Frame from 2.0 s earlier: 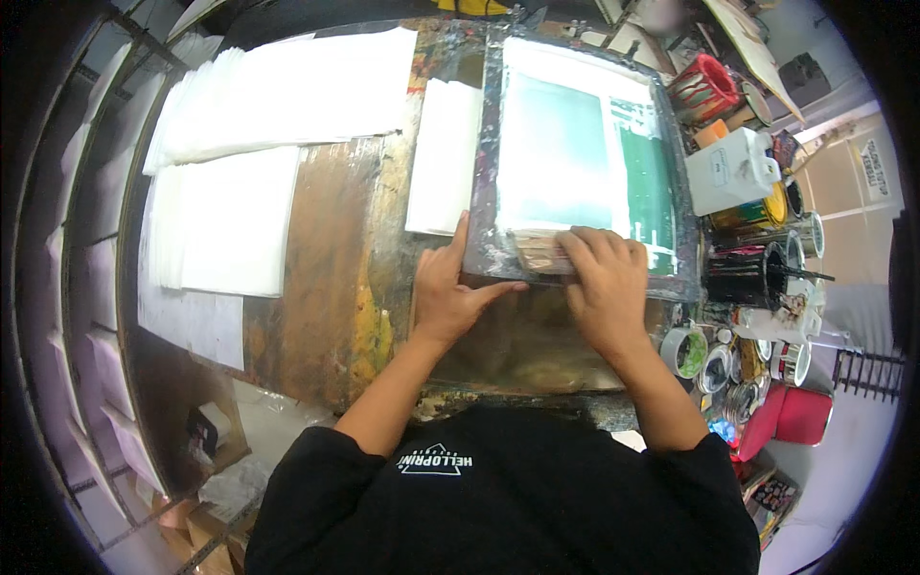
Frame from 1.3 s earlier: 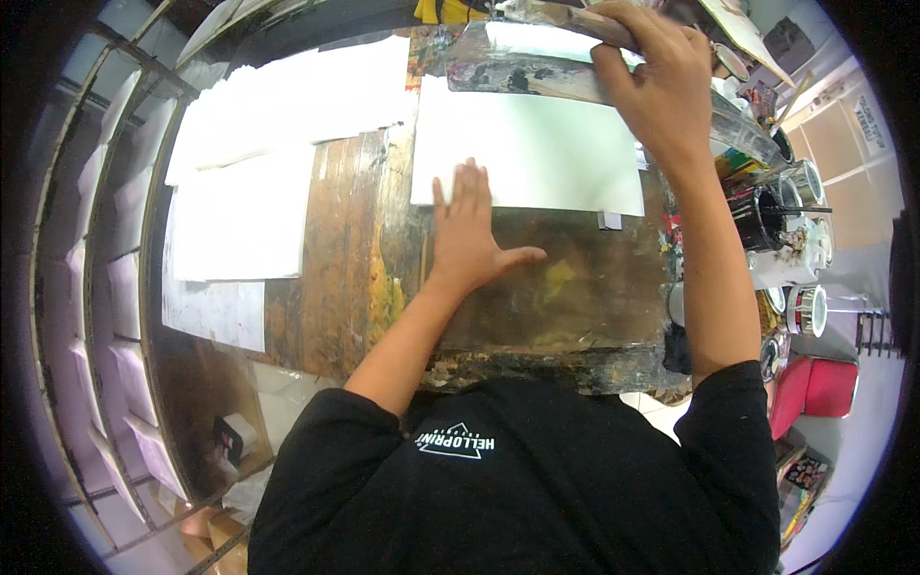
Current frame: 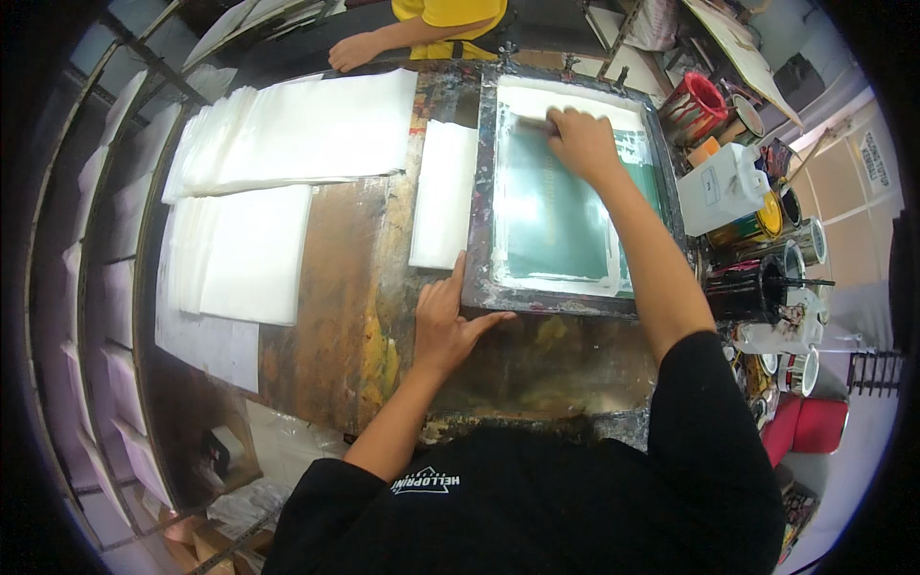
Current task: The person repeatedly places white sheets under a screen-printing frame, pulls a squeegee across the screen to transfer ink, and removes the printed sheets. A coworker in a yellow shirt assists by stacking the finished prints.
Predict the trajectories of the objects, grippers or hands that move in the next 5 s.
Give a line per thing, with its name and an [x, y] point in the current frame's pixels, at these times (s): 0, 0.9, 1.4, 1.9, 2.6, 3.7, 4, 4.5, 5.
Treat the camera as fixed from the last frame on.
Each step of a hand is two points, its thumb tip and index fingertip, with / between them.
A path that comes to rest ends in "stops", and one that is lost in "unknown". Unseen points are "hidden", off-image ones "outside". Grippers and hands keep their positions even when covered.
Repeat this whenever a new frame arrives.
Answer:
screen-printing frame with green mesh: [572, 194] [615, 68] [621, 87] [635, 92] [643, 90] [570, 202] [571, 196] [606, 167] [613, 70]
wooden squeegee: [546, 125] outside [609, 20] hidden hidden [540, 122] [549, 138] [584, 194] [601, 10]
white sheet: [448, 194] [540, 206] [555, 218] [421, 174] [398, 132] hidden hidden hidden hidden
white sheet: hidden hidden hidden [562, 212] [548, 208] [447, 197] [447, 197] [447, 197] [534, 205]
left hand: [505, 319]/[459, 252] [441, 241]/[427, 233] [465, 201]/[454, 211] [449, 185]/[429, 149] [568, 258]/[555, 212] [509, 325]/[459, 252] [512, 315]/[459, 243] [536, 238]/[455, 171] [535, 303]/[468, 240]
right hand: [554, 138]/[553, 123] [595, 2]/[645, 52] [580, 19]/[635, 56] outside/[631, 40] outside/[629, 22] [550, 134]/[547, 119] [554, 154]/[555, 138] [553, 198]/[614, 184] outside/[650, 51]

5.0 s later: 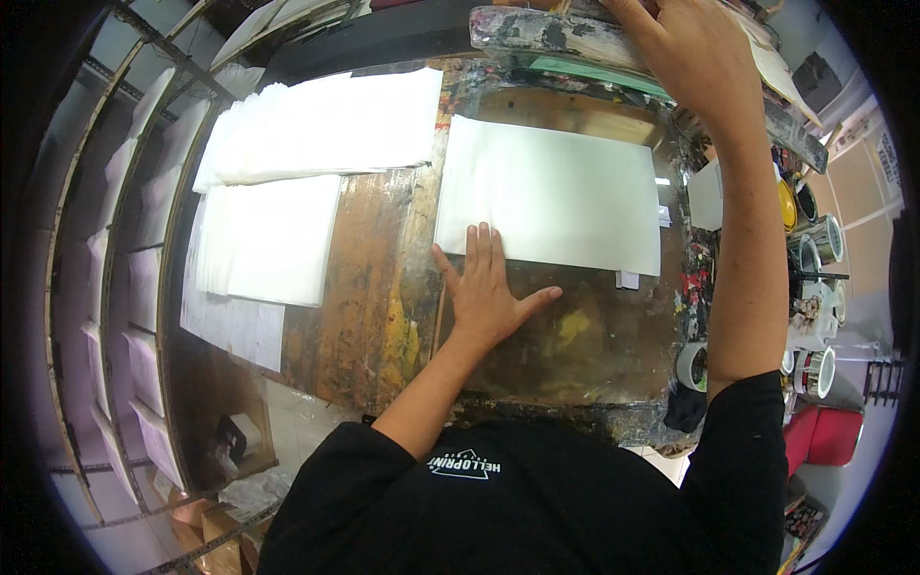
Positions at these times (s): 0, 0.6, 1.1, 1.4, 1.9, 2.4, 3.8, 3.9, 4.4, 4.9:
screen-printing frame with green mesh: [618, 60] [625, 79] [645, 66] [646, 72] [642, 73] [611, 92] [597, 175] [597, 182] [599, 97] [623, 50]
wooden squeegee: [604, 6] hidden hidden hidden hidden [606, 37] [569, 192] [570, 234] [615, 49] outside
white sheet: [553, 194] [436, 160] [466, 148] [466, 148] [466, 148] hidden hidden hidden hidden hidden
white sheet: hidden [603, 211] [574, 200] [568, 197] [560, 198] [469, 185] [469, 185] [469, 185] [553, 196] [558, 184]
left hand: [555, 291]/[492, 228] [422, 178]/[392, 144] [598, 259]/[596, 221] [600, 244]/[596, 212] [614, 265]/[614, 224] [579, 202]/[538, 154] [533, 299]/[484, 229] [535, 291]/[487, 224] [545, 278]/[491, 212] [522, 197]/[482, 161]
right hand: outside/[653, 43] outside/[644, 42] outside/[646, 17] outside/[635, 13] outside [567, 54]/[632, 79] [578, 206]/[584, 186] [574, 246]/[590, 222] [585, 48]/[641, 67] outside/[654, 23]

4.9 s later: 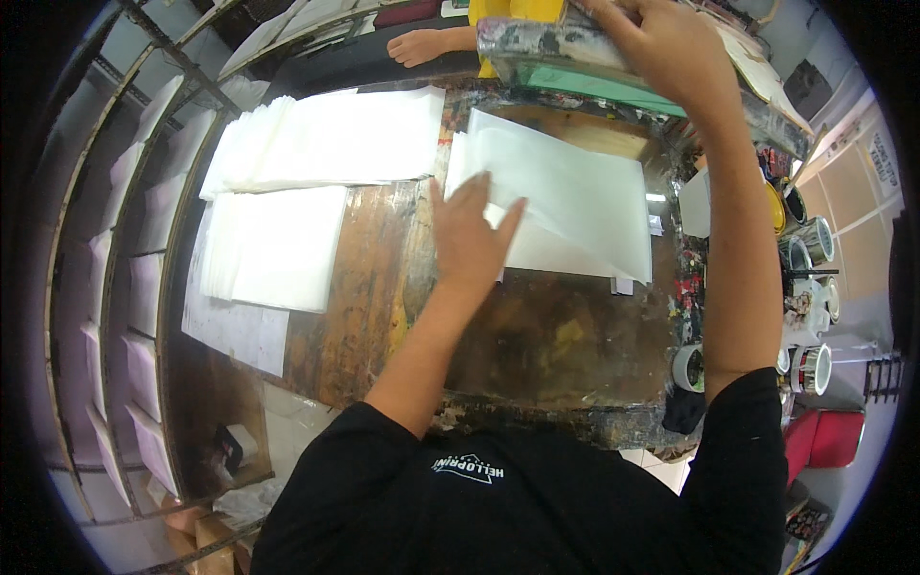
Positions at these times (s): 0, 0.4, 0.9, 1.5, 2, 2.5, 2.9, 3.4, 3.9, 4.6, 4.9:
screen-printing frame with green mesh: [611, 69] [613, 88] [623, 88] [631, 90] [625, 97] [587, 198] [580, 203] [586, 194] [594, 136] [599, 103] [610, 97]
wooden squeegee: [604, 7] hidden hidden hidden hidden [560, 272] [558, 147] [566, 199] [595, 91] [595, 50] [599, 42]
white sheet: [553, 194] [403, 172] [438, 190] [438, 190] hidden hidden hidden hidden hidden hidden hidden
white sheet: hidden [559, 207] [558, 212] [553, 211] [550, 204] [472, 197] [472, 197] [472, 197] [549, 209] [561, 209] [551, 190]
left hand: [520, 208]/[482, 175] [484, 213]/[472, 175] [591, 255]/[588, 227] [602, 266]/[603, 234] [597, 244]/[571, 193] [532, 309]/[485, 248] [530, 318]/[486, 250] [535, 309]/[485, 242] [502, 219]/[464, 181] [476, 225]/[466, 224] [438, 169]/[423, 176]
right hand: outside/[639, 43] [572, 12]/[628, 46] outside/[634, 36] outside/[629, 18] [569, 38]/[625, 59] [576, 283]/[570, 257] [570, 162]/[566, 146] [571, 212]/[577, 193] [562, 97]/[621, 99] [559, 36]/[626, 78] [563, 30]/[627, 65]

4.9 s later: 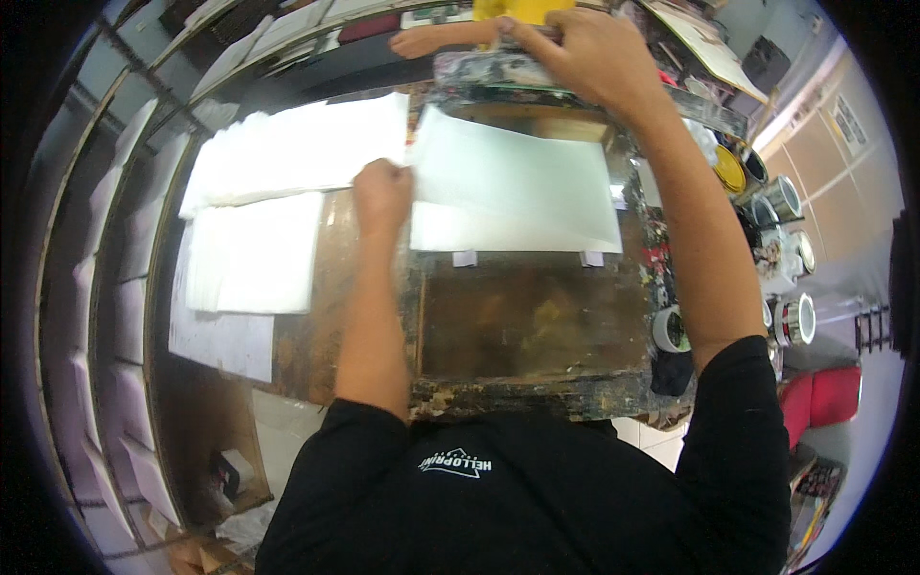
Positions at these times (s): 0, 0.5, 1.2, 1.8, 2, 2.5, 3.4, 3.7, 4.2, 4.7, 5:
screen-printing frame with green mesh: [553, 79] [554, 73] [563, 144] [547, 184] [544, 184] [545, 176] [550, 64] [561, 73] stops
wooden squeegee: [539, 32] [537, 79] [533, 140] [517, 203] [515, 133] [525, 196] [537, 20] [537, 15] [531, 14] stops
white sheet: [510, 172] [377, 149] [377, 149] [377, 149] hidden hidden hidden hidden hidden hidden hidden
white sheet: [482, 234] [510, 198] [437, 196] [437, 196] [437, 196] [437, 196] [522, 192] [488, 174] [384, 173] stops
white sheet: hidden hidden hidden hidden hidden hidden hidden [491, 224] [526, 192] stops
left hand: [404, 169]/[391, 177] [561, 245]/[555, 216] [507, 201]/[439, 149] [504, 303]/[453, 246] [504, 304]/[454, 243] [505, 293]/[453, 236] [452, 215]/[437, 189] [372, 183]/[351, 159] [570, 244]/[555, 207] [603, 245]/[581, 226] [586, 243]/[577, 228]
right hand: [505, 24]/[568, 51] outside/[559, 34] [516, 141]/[547, 102] [532, 213]/[529, 194] [527, 142]/[524, 129] [531, 207]/[536, 185] [503, 15]/[564, 41] [493, 6]/[565, 56] [497, 10]/[564, 41] outside/[563, 34] outside/[560, 29]

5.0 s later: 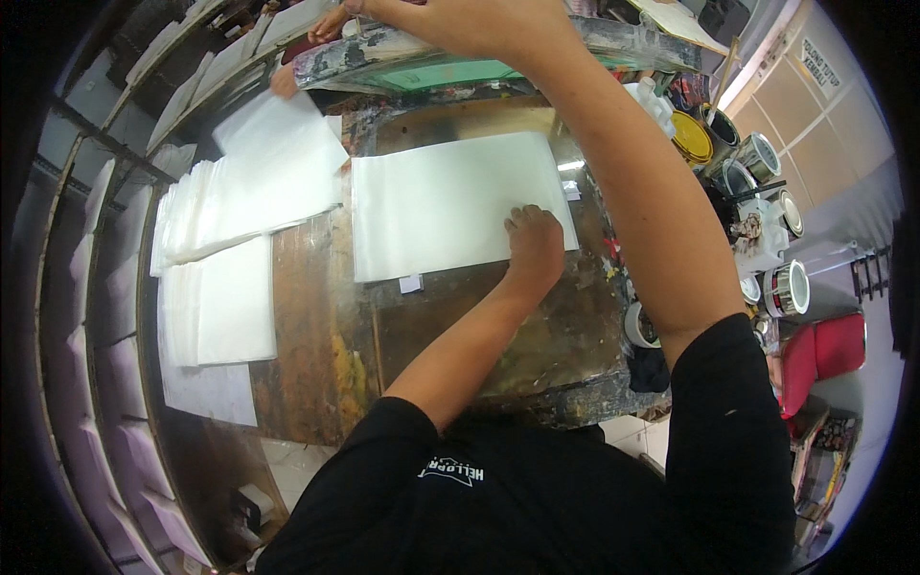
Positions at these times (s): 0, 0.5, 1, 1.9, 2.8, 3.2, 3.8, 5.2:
screen-printing frame with green mesh: [467, 69] [475, 67] [473, 61] [461, 69] [489, 191] [485, 190] [477, 177] [457, 84]
wooden squeegee: [410, 8] [406, 4] hidden hidden [476, 245] [453, 115] [468, 228] [431, 33]
white sheet: [463, 204] [462, 205] [471, 201] [457, 207] [379, 214] [379, 214] [379, 214] [447, 196]
left hand: [547, 239]/[536, 224] [495, 217]/[499, 192] [523, 246]/[537, 221] [563, 296]/[536, 231] [460, 313]/[405, 266] [462, 316]/[400, 261] [447, 262]/[386, 220] [345, 214]/[336, 218]
right hand: outside/[457, 19] [345, 7]/[449, 27] outside/[456, 9] outside/[451, 9] [493, 255]/[482, 233] [467, 125]/[461, 114] [458, 236]/[493, 205] [382, 47]/[454, 33]

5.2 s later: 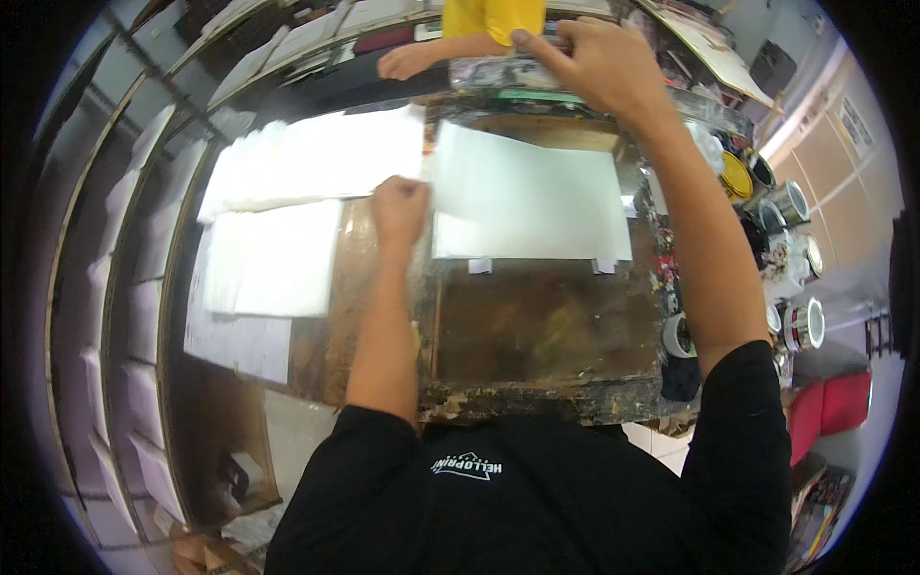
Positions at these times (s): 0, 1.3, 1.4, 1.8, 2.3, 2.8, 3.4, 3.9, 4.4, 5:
screen-printing frame with green mesh: [568, 89] [581, 142] [576, 160] [561, 191] [560, 183] [569, 181] [569, 73] [574, 81] [577, 68] [570, 74]
wooden squeegee: [553, 43] [547, 124] [545, 185] [538, 252] [532, 113] [551, 231] [561, 28] [558, 38] [549, 16] hidden
white sheet: [529, 187] [378, 109] [378, 109] [378, 109] [378, 109] hidden hidden hidden hidden hidden
white sheet: [496, 247] [496, 247] [496, 247] [496, 247] [496, 247] [496, 247] [536, 203] [542, 196] [529, 168] [442, 138]
white sheet: hidden hidden hidden hidden hidden hidden hidden hidden [502, 233] [533, 202]
left hand: [425, 187]/[414, 191] [534, 195]/[457, 143] [535, 239]/[470, 181] [519, 301]/[472, 248] [523, 299]/[471, 241] [522, 271]/[472, 223] [455, 251]/[438, 243] [461, 215]/[452, 223] [441, 170]/[432, 183] [577, 262]/[574, 229]
right hand: [519, 43]/[566, 48] [536, 131]/[568, 104] [554, 195]/[564, 159] [555, 263]/[549, 240] [540, 128]/[537, 117] [545, 236]/[569, 216] [525, 27]/[580, 52] [523, 34]/[579, 58] [525, 18]/[578, 40] outside/[566, 37]

